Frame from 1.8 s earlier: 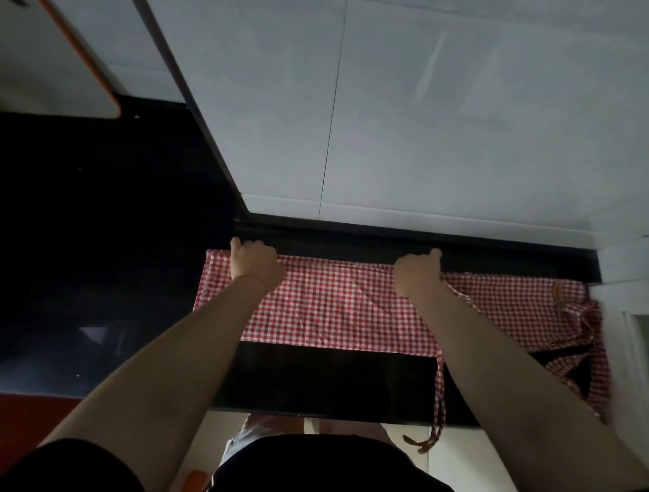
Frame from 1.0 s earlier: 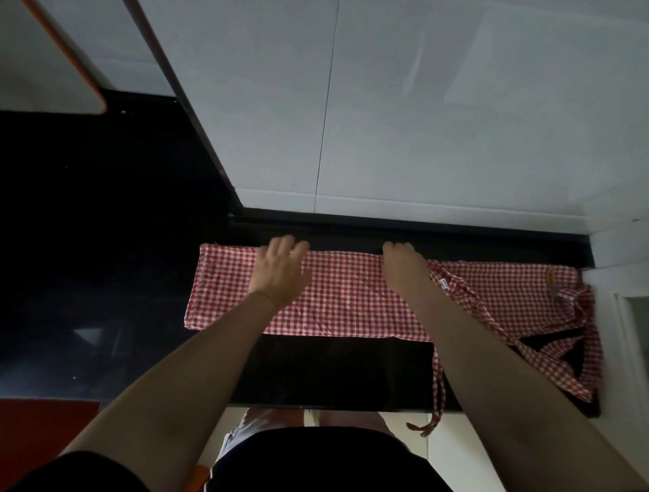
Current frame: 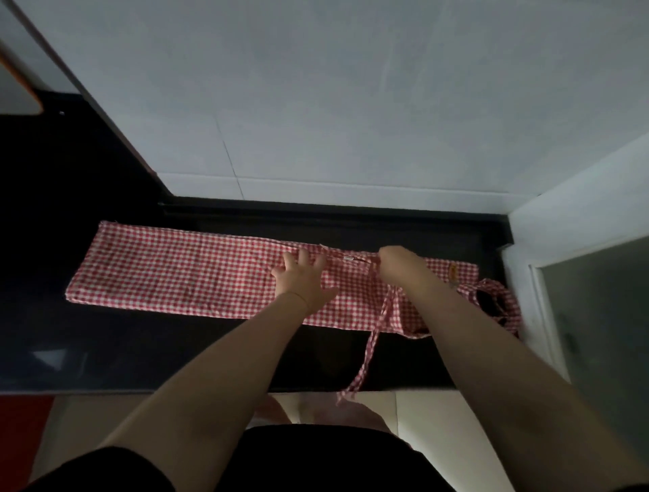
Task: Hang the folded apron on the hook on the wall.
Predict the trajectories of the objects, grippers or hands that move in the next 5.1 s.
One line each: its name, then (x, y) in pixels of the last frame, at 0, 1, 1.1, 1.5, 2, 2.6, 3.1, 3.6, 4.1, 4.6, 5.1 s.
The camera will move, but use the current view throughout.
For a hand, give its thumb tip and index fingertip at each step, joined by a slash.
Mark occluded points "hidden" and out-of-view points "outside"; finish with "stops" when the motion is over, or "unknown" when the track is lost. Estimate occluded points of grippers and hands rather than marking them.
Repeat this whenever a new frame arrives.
red and white checkered apron: (296, 284) (279, 286) (281, 287) (279, 287) (280, 287) (254, 284) (247, 280) (257, 283) (255, 282) (259, 281) (256, 276)
left hand: (340, 289)/(320, 252) (358, 253)/(349, 251) (353, 249)/(351, 253) (352, 240)/(353, 253) (350, 237)/(338, 236) (343, 299)/(313, 250) (341, 292)/(290, 250) (373, 294)/(366, 267) (385, 301)/(372, 262) (384, 295)/(371, 262) (372, 283)/(359, 267)
right hand: (380, 272)/(383, 266) (437, 280)/(443, 262) (424, 272)/(432, 248) (371, 242)/(372, 244) (455, 228)/(467, 227) (464, 265)/(471, 261) (472, 259)/(481, 265) (455, 262)/(449, 261) (499, 283)/(503, 277) (433, 274)/(445, 279) (457, 285)/(462, 299)

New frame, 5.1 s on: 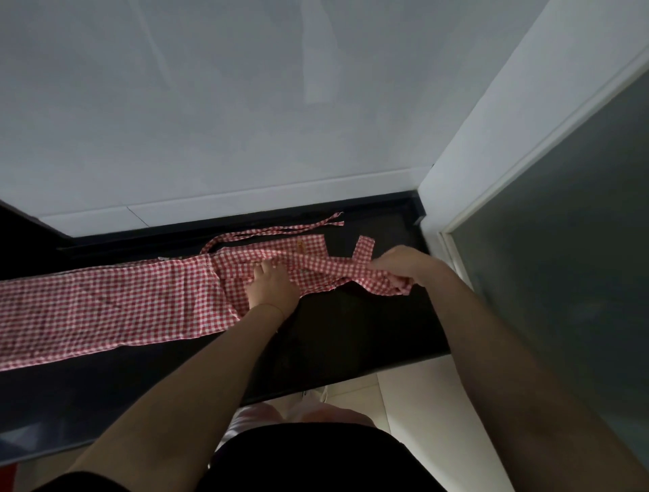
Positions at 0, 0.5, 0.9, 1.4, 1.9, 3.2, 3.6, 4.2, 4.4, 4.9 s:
red and white checkered apron: (162, 299) (165, 301) (164, 300) (165, 299) (163, 300) (175, 300) (176, 299) (154, 300) (130, 303) (118, 306)
left hand: (292, 282)/(280, 269) (299, 293)/(287, 252) (308, 301)/(291, 256) (267, 282)/(245, 257) (284, 280)/(270, 245) (315, 296)/(275, 252) (316, 294)/(295, 251) (236, 265)/(246, 270) (197, 248)/(234, 261) (174, 276)/(170, 269)
right hand: (371, 267)/(379, 280) (396, 268)/(404, 245) (416, 247)/(427, 249) (334, 285)/(346, 325) (321, 277)/(330, 282) (354, 253)/(359, 256) (321, 260)/(335, 258) (310, 246)/(312, 238) (258, 309)/(259, 281) (304, 275)/(308, 258)

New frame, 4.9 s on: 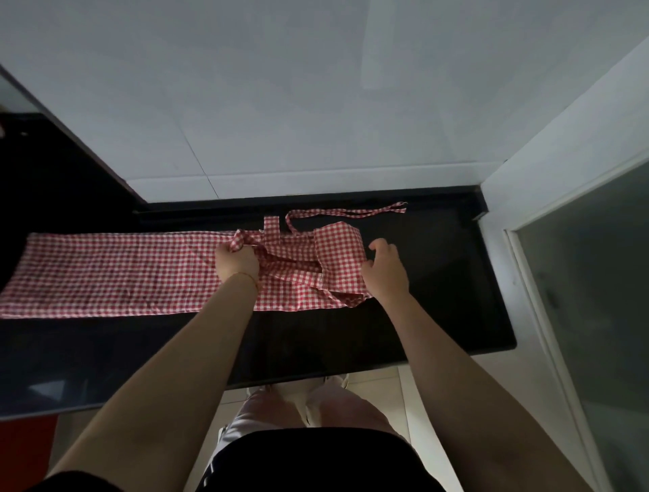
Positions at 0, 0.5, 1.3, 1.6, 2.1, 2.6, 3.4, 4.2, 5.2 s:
red and white checkered apron: (193, 273) (199, 271) (204, 270) (211, 265) (217, 262) (231, 258) (275, 273) (265, 279) (259, 282)
left hand: (244, 249)/(237, 243) (317, 262)/(312, 267) (296, 262)/(295, 246) (338, 269)/(327, 233) (323, 233)/(324, 221) (334, 254)/(335, 238) (324, 240)/(325, 225) (309, 273)/(305, 277) (289, 260)/(289, 259)
right hand: (366, 260)/(370, 244) (363, 270)/(367, 268) (361, 269)/(369, 268) (361, 252)/(363, 232) (344, 229)/(343, 235) (354, 239)/(354, 234) (389, 257)/(390, 234) (324, 247)/(322, 248) (312, 251)/(307, 252)

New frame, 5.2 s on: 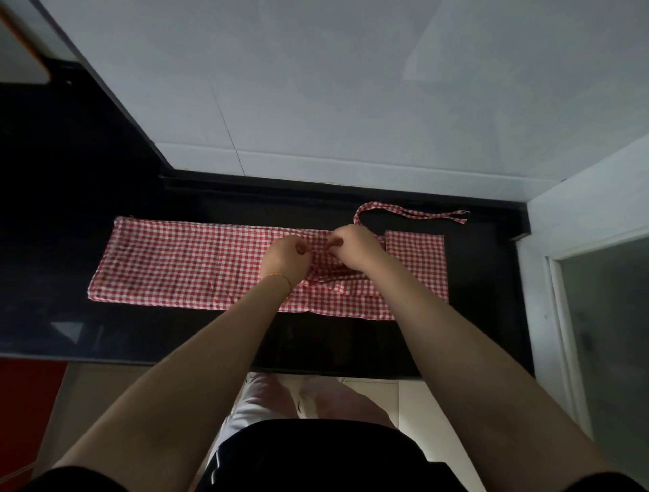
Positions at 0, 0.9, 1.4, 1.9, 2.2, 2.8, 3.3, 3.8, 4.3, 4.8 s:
red and white checkered apron: (272, 270) (281, 271) (281, 272) (302, 275) (302, 275) (243, 269) (221, 267) (266, 280) (413, 282) (415, 276)
left hand: (306, 250)/(307, 249) (345, 267)/(325, 266) (324, 260)/(330, 244) (347, 263)/(341, 237) (302, 256)/(296, 229) (142, 253)/(123, 237) (153, 243)/(161, 245) (217, 193)/(223, 209) (389, 252)/(385, 227) (390, 258)/(378, 228)
right hand: (332, 245)/(327, 245) (402, 276)/(415, 252) (397, 262)/(406, 241) (416, 271)/(424, 249) (359, 243)/(366, 221) (215, 273)/(240, 239) (178, 235)/(179, 251) (275, 235)/(271, 237) (469, 266)/(458, 276) (475, 255)/(468, 260)

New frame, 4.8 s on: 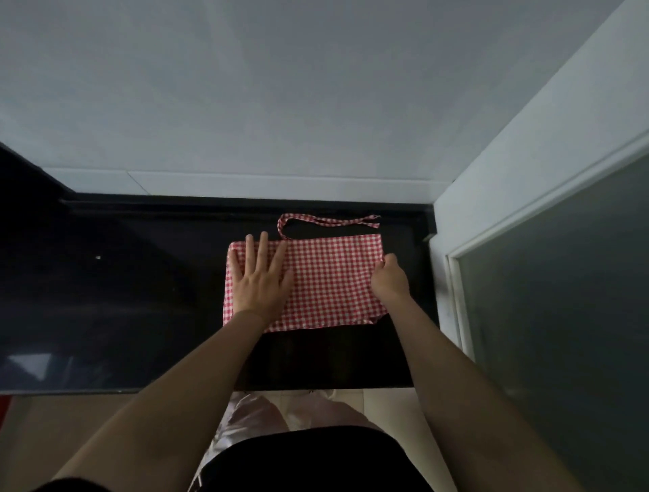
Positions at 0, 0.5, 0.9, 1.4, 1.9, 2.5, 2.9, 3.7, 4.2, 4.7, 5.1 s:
red and white checkered apron: (306, 283) (308, 286) (301, 291) (301, 291) (301, 291) (296, 300) (298, 293) (310, 291) (303, 286) (284, 287) (277, 289)
left hand: (291, 267)/(281, 239) (277, 274)/(261, 252) (270, 274)/(255, 247) (271, 275)/(256, 248) (281, 282)/(270, 252) (297, 292)/(292, 259) (297, 285)/(295, 254) (330, 324)/(322, 250) (263, 277)/(252, 259) (249, 285)/(258, 267) (257, 273)/(252, 281)
right hand: (380, 258)/(378, 263) (374, 271)/(390, 261) (336, 275)/(348, 252) (345, 277)/(371, 253) (344, 263)/(352, 256) (321, 222)/(326, 229) (369, 259)/(398, 252) (366, 283)/(373, 272) (341, 261)/(341, 263) (253, 289)/(264, 285) (242, 293)/(249, 292)

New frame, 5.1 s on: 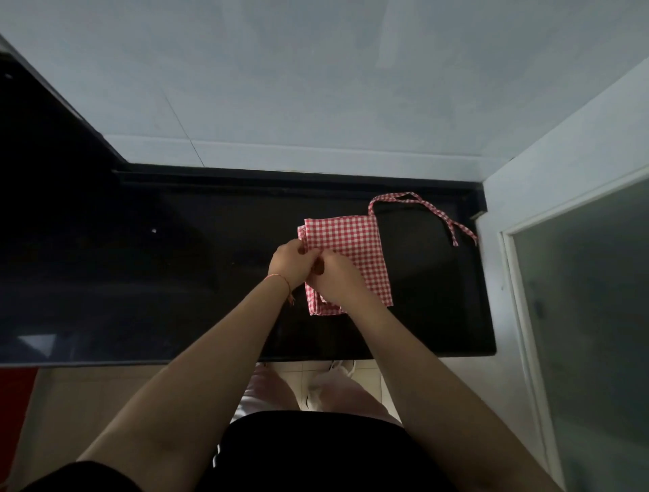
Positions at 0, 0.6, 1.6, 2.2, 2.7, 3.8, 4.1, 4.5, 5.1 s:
red and white checkered apron: (346, 263) (340, 261) (347, 261) (345, 256) (347, 248) (351, 254) (361, 251) (364, 252) (370, 255)
left hand: (318, 247)/(312, 256) (368, 255)/(368, 234) (360, 291)/(338, 229) (367, 286)/(338, 227) (339, 274)/(321, 229) (347, 242)/(335, 250) (359, 240)/(350, 246) (358, 234)/(352, 250) (368, 236)/(365, 236)
right hand: (307, 267)/(312, 266) (335, 275)/(344, 233) (362, 256)/(382, 252) (351, 252)/(364, 243) (336, 263)/(348, 240) (350, 283)/(356, 252) (359, 266)/(366, 255) (356, 265)/(368, 224) (382, 247)/(390, 230)

